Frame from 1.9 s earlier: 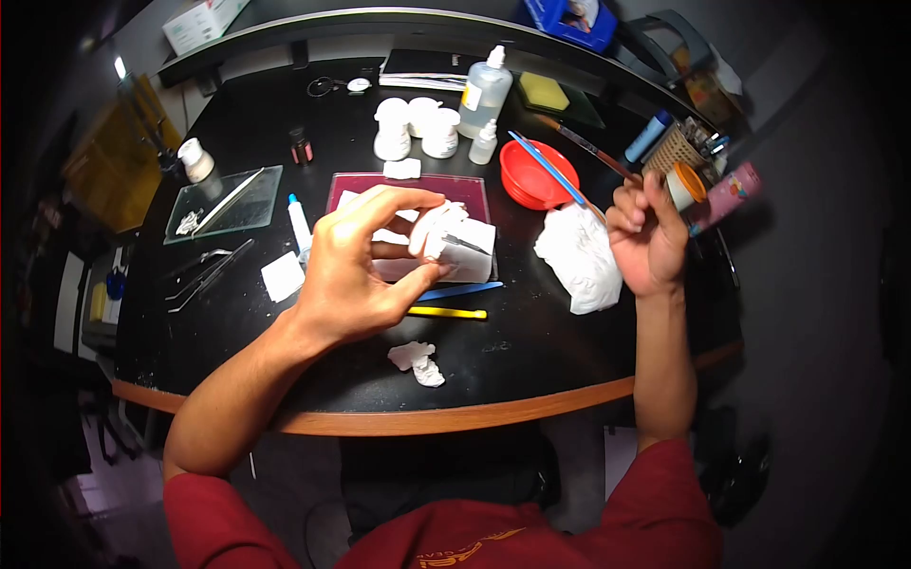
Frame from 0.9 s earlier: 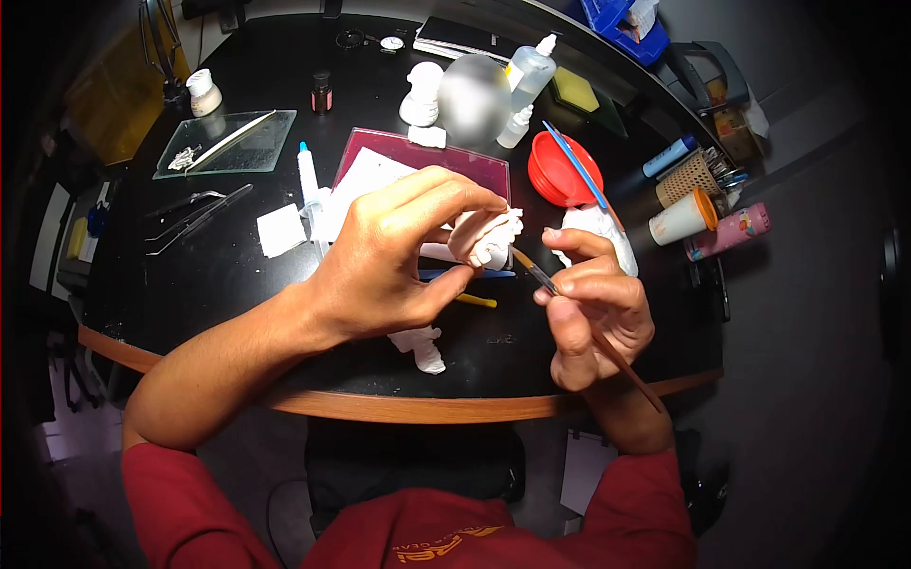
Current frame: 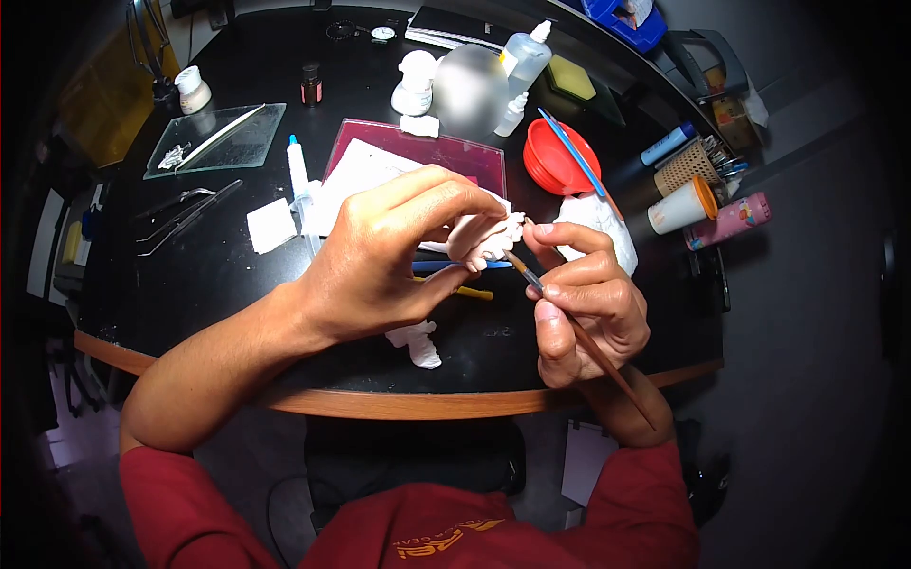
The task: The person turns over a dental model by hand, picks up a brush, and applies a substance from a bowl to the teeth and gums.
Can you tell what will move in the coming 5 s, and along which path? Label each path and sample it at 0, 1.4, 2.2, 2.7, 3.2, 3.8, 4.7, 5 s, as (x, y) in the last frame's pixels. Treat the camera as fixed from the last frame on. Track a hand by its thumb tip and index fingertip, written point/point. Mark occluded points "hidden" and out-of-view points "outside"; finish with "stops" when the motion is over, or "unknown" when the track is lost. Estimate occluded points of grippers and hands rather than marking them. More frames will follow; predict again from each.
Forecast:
left hand: (460, 259)/(499, 208) (455, 265)/(498, 211) (463, 263)/(502, 214) (458, 262)/(498, 213) (457, 261)/(500, 212) (456, 263)/(500, 215) (460, 275)/(499, 216) (465, 279)/(500, 220)

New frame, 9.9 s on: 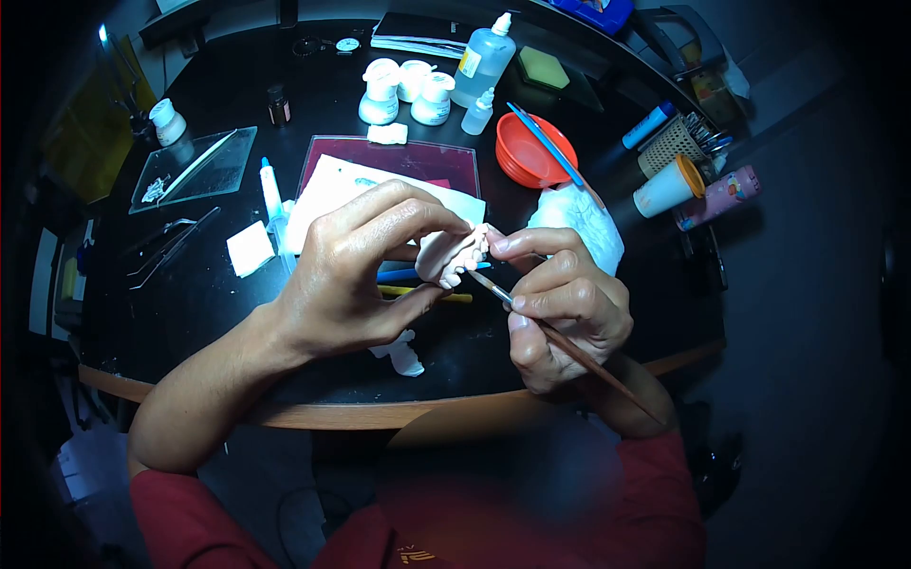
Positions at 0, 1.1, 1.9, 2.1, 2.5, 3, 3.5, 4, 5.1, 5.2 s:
brown wooden-handled brush: (565, 344) (602, 184) (564, 320) (561, 340) (564, 341) (566, 341) (566, 340) (560, 340) (557, 352) (561, 355)
left hand: (433, 277)/(464, 226) (431, 272)/(455, 218) (438, 281)/(456, 216) (437, 281)/(457, 222) (435, 295)/(460, 226) (442, 291)/(464, 231) (440, 293)/(465, 230) (436, 298)/(462, 230) (437, 291)/(460, 231) (435, 290)/(461, 232)
right hand: (515, 305)/(523, 305) (566, 173)/(567, 171) (522, 292)/(532, 281) (513, 311)/(530, 306) (518, 310)/(531, 308) (522, 311)/(536, 308) (522, 312)/(536, 310) (509, 311)/(525, 307) (511, 316)/(516, 316) (509, 326)/(518, 317)

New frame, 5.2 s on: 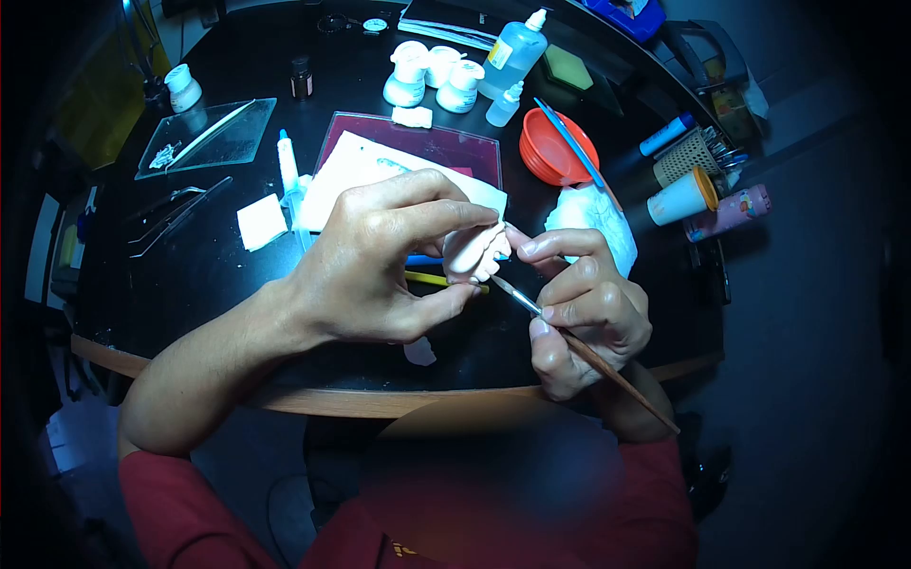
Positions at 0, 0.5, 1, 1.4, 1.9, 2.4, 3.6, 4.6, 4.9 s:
brown wooden-handled brush: (585, 353) (583, 348) (583, 343) (591, 340) (585, 340) (588, 339) (589, 335) (605, 329) (604, 327)
right hand: (535, 320)/(545, 311) (536, 312)/(546, 311) (537, 307)/(551, 305) (547, 302)/(562, 301) (542, 305)/(556, 308) (547, 303)/(560, 304) (543, 296)/(557, 296) (559, 299)/(576, 290) (558, 292)/(577, 288)

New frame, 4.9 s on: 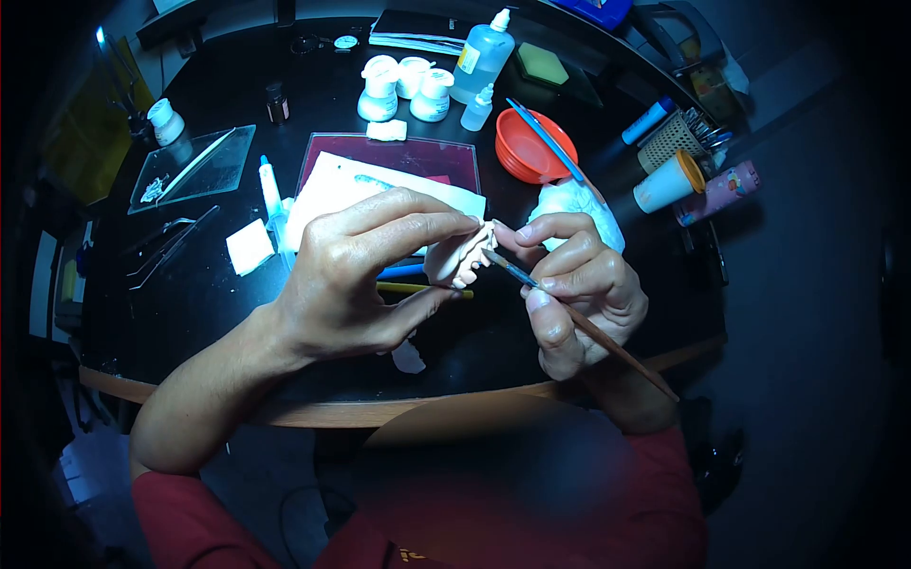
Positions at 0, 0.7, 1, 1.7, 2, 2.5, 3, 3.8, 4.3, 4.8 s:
brown wooden-handled brush: (581, 323) (585, 326) (588, 327) (586, 326) (580, 328) (575, 331) (574, 336) (574, 340) (573, 345) (567, 332)
right hand: (531, 292)/(550, 286) (538, 296)/(548, 289) (538, 296)/(546, 290) (540, 296)/(547, 288) (532, 296)/(540, 290) (528, 298)/(534, 294) (521, 302)/(534, 301) (522, 305)/(532, 306) (521, 313)/(531, 313) (519, 304)/(532, 298)

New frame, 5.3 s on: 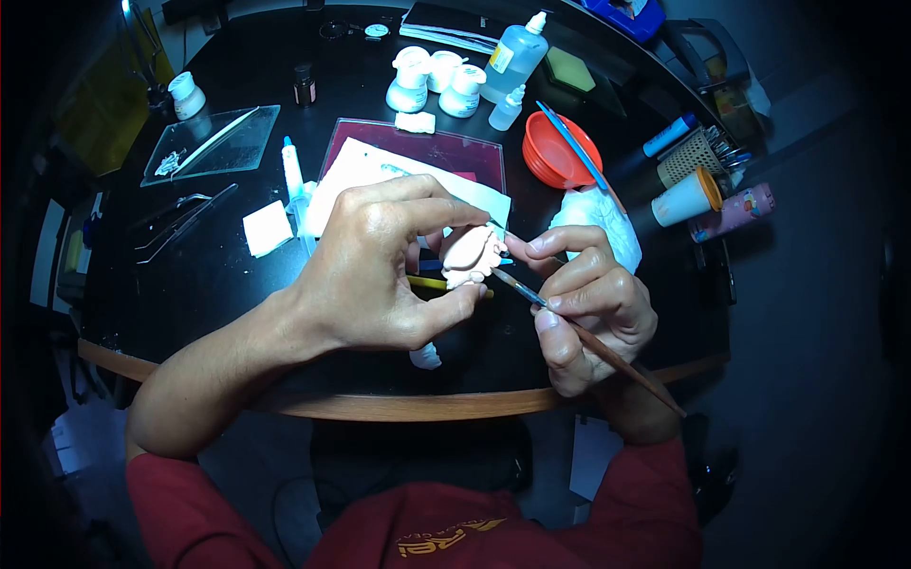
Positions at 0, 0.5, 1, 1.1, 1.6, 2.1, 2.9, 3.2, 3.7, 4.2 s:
white plaster dental model: (471, 255) (458, 267) (453, 277) (455, 277) (459, 271) (464, 265) (464, 267) (465, 267) (464, 269) hidden
brown wooden-handled brush: (588, 340) (589, 302) (579, 287) (578, 287) (588, 294) (588, 315) (584, 315) (585, 316) (583, 327) (579, 336)
left hand: (466, 289)/(481, 220) (450, 296)/(460, 235) (450, 304)/(449, 251) (449, 303)/(447, 252) (452, 297)/(464, 236) (453, 291)/(480, 228) stops
right hand: (540, 310)/(556, 304) (545, 290)/(551, 277) (544, 277)/(550, 271) (544, 277)/(549, 272) (554, 286)/(559, 277) (544, 302)/(552, 295) (540, 305)/(550, 297) (540, 305)/(551, 300) (539, 309)/(551, 306) (534, 315)/(546, 312)

